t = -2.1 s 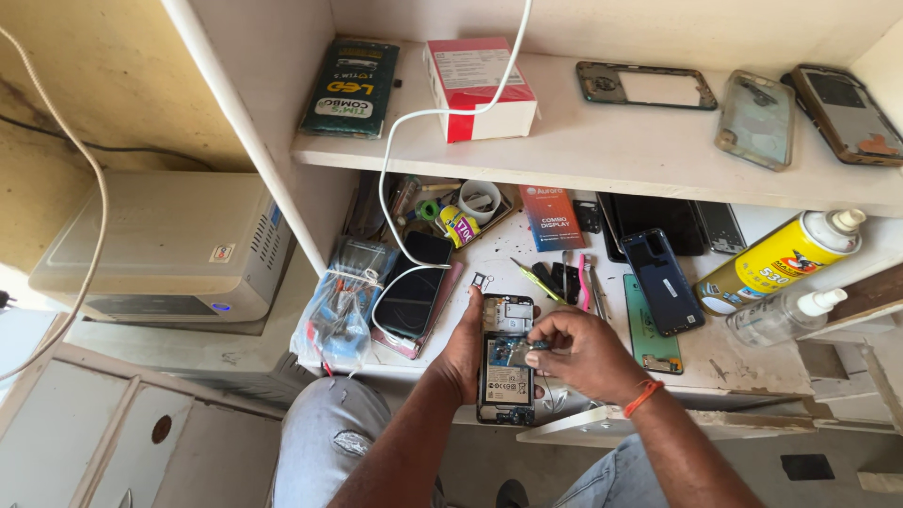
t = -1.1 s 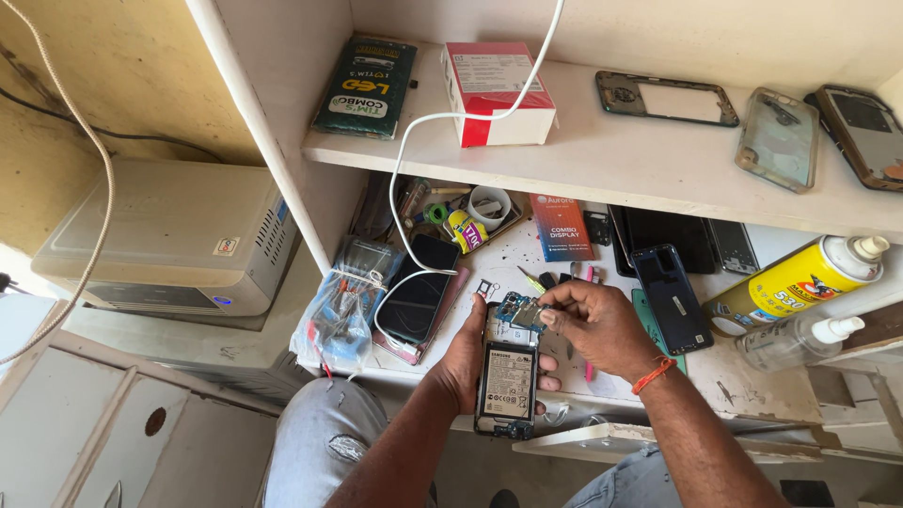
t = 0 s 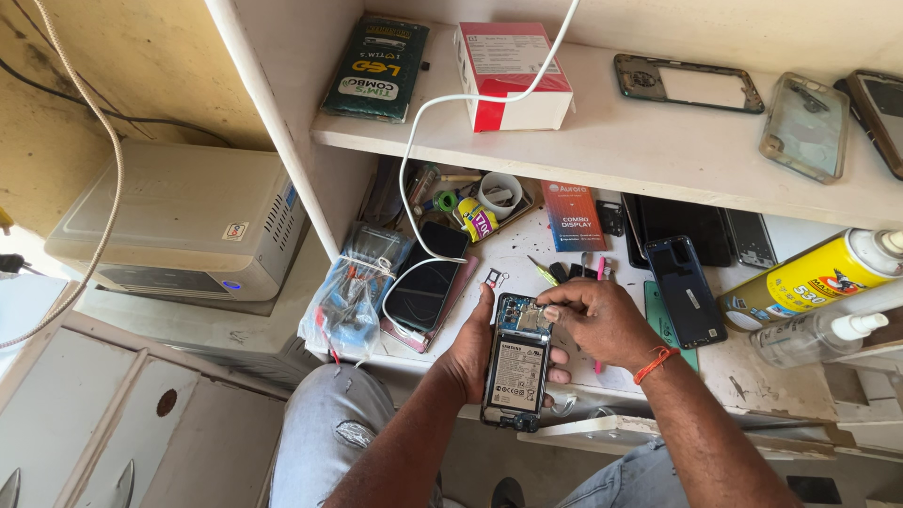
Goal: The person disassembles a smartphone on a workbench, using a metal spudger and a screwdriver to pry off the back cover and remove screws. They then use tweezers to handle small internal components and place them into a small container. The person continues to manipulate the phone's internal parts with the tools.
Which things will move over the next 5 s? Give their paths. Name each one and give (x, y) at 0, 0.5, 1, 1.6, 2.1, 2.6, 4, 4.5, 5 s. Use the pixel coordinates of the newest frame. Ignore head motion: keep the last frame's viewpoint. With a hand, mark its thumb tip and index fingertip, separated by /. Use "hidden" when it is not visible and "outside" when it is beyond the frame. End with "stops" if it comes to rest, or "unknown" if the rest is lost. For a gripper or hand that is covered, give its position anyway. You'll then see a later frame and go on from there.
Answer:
opened smartphone with exposed battery: (518, 363) (521, 364) (525, 366) (528, 366) (531, 368) (532, 369) (516, 324) (509, 292) (502, 286)
blue phone circuit board: (525, 316) (523, 317) (523, 315) (523, 317) (525, 321) (527, 324) (516, 290) (510, 278) (511, 283)
small round white container: (499, 193) (499, 193) (499, 193) (499, 193) (499, 193) (499, 193) (499, 193) (508, 205) (547, 292)
left hand: (479, 284)/(555, 318) (479, 284)/(554, 321) (517, 309)/(553, 329) (525, 315)/(557, 328) (529, 319)/(560, 334) (528, 316)/(558, 340) (516, 292)/(499, 298) (516, 293)/(490, 282) (513, 306)/(488, 269)
right hand: (547, 314)/(539, 302) (545, 315)/(540, 302) (547, 318)/(547, 303) (548, 312)/(545, 299) (551, 315)/(547, 312) (547, 310)/(540, 312) (541, 266)/(540, 259) (511, 226)/(514, 215) (568, 335)/(562, 322)

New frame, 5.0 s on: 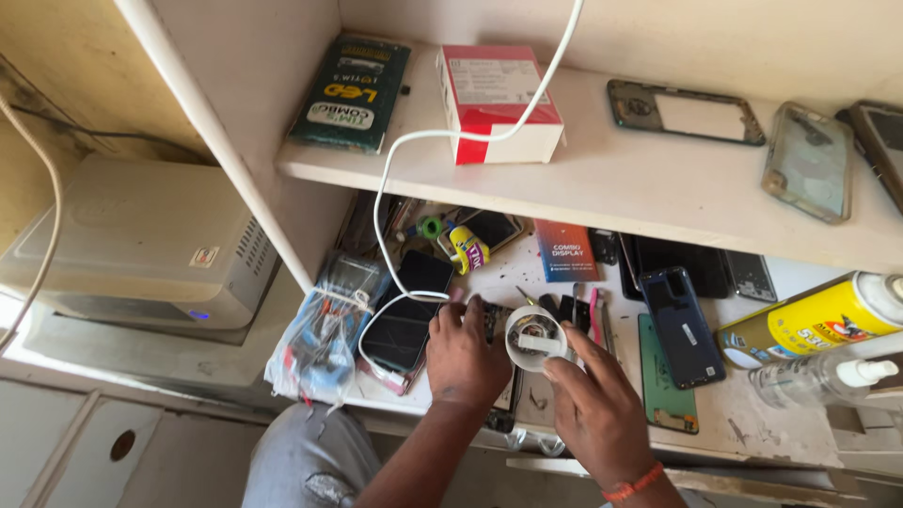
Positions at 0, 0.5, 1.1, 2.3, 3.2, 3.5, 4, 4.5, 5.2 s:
small round white container: (536, 340) (525, 380) (519, 383) (514, 385) (493, 378) (504, 364) (515, 368) (521, 366) (523, 369)
small flat white strip: (539, 343) (525, 377) (524, 378) (584, 330) (555, 351) (559, 335) (576, 332) stops
left hand: (501, 338)/(475, 297) (544, 406)/(525, 335) (547, 413)/(525, 336) (545, 412)/(516, 332) (552, 389)/(472, 335) (550, 369)/(483, 325) (560, 377)/(496, 317) (570, 378)/(500, 322) (571, 381)/(499, 328)
right hand: (559, 375)/(552, 362) (543, 407)/(566, 383) (545, 416)/(558, 382) (582, 352)/(611, 300) (559, 364)/(581, 339) (561, 349)/(581, 326) (580, 346)/(598, 326) (591, 334)/(605, 321) (590, 341)/(604, 325)

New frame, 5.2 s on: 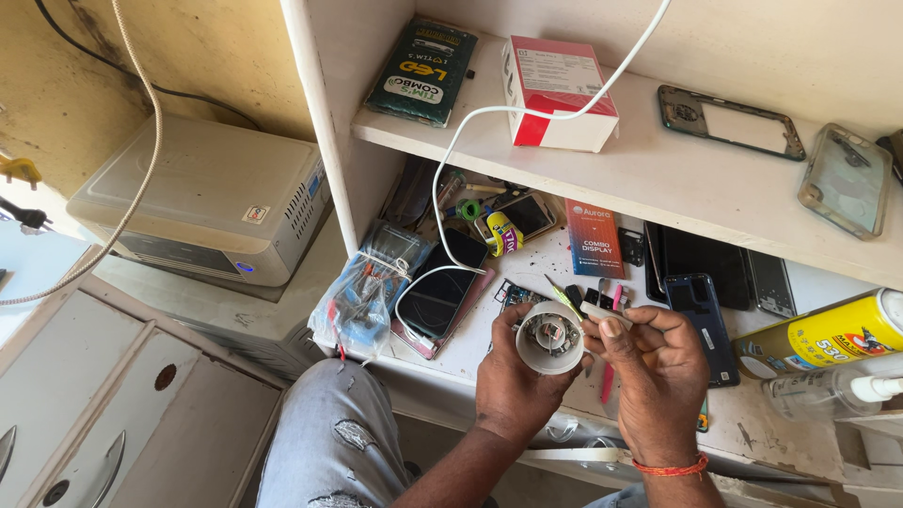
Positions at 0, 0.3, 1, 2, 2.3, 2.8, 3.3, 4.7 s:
small round white container: (550, 337) (544, 341) (543, 342) (545, 344) (543, 343) (557, 336) (569, 338) (567, 342)
left hand: (589, 364)/(523, 309) (592, 359)/(512, 321) (596, 362)/(519, 326) (605, 376)/(523, 324) (602, 377)/(522, 323) (605, 372)/(530, 316) (556, 362)/(542, 316) (572, 367)/(556, 320)

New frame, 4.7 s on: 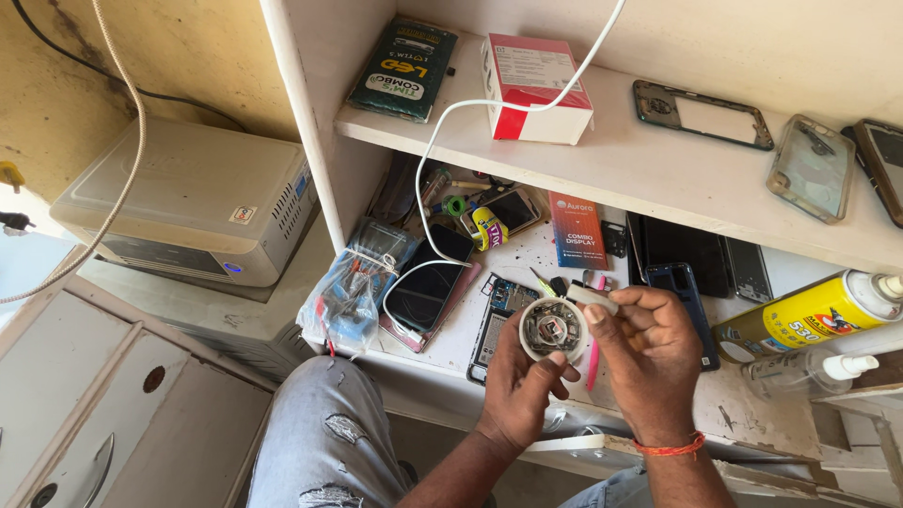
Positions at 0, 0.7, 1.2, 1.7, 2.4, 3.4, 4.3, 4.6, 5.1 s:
small round white container: (553, 332) (537, 329) (508, 336) (503, 334) (504, 336) (510, 336) stops
small flat white strip: (593, 301) (572, 336) (520, 337) (503, 353) (507, 355) hidden hidden hidden hidden
metal tweezers: hidden (613, 309) (613, 309) (614, 322) (618, 299) (552, 346) (554, 345) stops
left hand: (558, 356)/(542, 311) (537, 353)/(524, 318) (487, 328)/(504, 335) (487, 334)/(497, 340) (493, 339)/(496, 339) (501, 338)/(502, 340) stops
right hand: (599, 313)/(614, 296) (578, 349)/(595, 332) (526, 352)/(532, 334) (608, 346)/(619, 351) (585, 327)/(618, 294) (538, 348)/(548, 333) (537, 344)/(545, 330) (547, 342)/(553, 333) (543, 348)/(551, 333)

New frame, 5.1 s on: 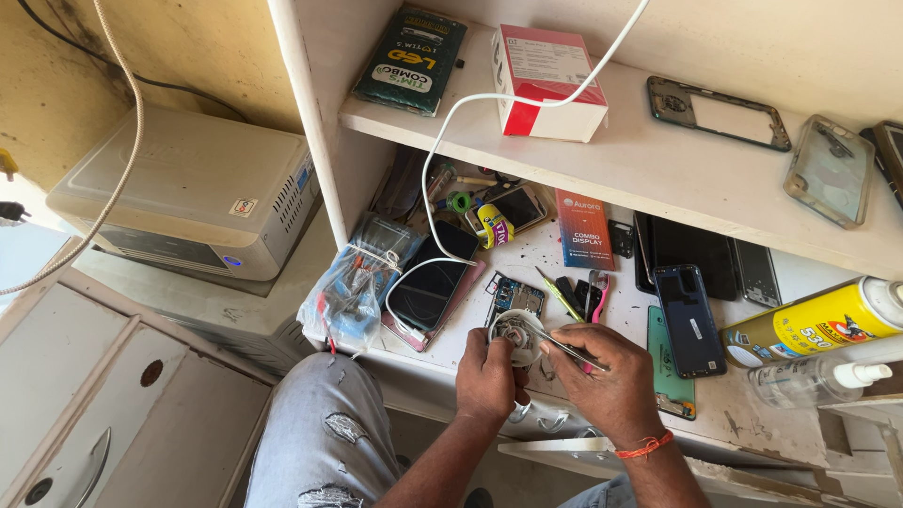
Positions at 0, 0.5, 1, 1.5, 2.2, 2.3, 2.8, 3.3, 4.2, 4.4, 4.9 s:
metal tweezers: (566, 347) (577, 347) (584, 332) (587, 333) stops
left hand: (505, 339)/(508, 342) (505, 338)/(507, 343) (510, 331)/(510, 339) (508, 320)/(483, 312) (511, 327)/(490, 303) (531, 330)/(504, 289) (515, 320)/(511, 302) (522, 315)/(519, 301) stops
right hand: (547, 350)/(556, 335) (558, 347)/(564, 335) (594, 335)/(592, 332) (592, 331)/(588, 332) (591, 330)/(591, 331) stops

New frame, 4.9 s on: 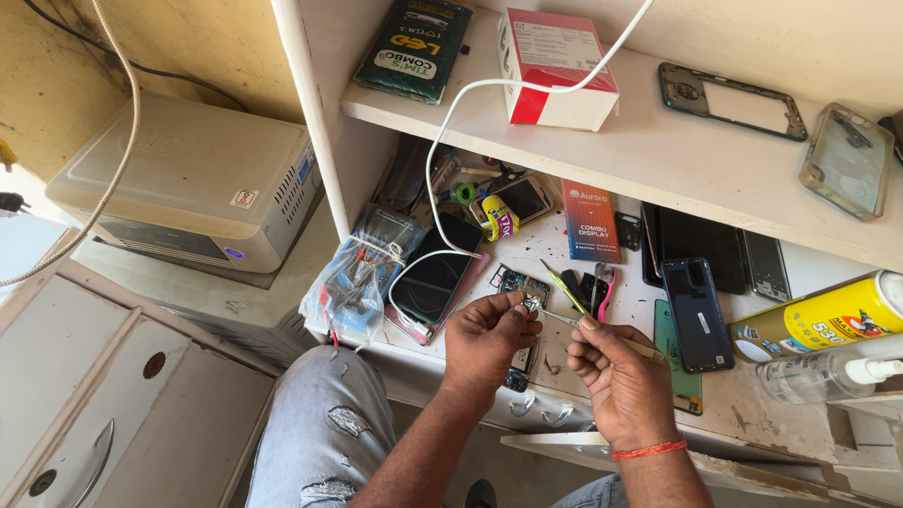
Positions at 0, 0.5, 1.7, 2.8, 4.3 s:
metal tweezers: (597, 332) (595, 331) (582, 348) (590, 352) (596, 341)
clump of tiny metal parts: (533, 303) (527, 302) (517, 310) (518, 312) (509, 329)
left hand: (521, 307)/(526, 300) (510, 310)/(522, 298) (486, 289)/(514, 279) (505, 295)/(515, 272) (499, 295)/(528, 264)
right hand: (590, 325)/(592, 328) (589, 327)/(589, 325) (566, 350)/(574, 333) (578, 358)/(585, 340) (587, 343)/(595, 329)

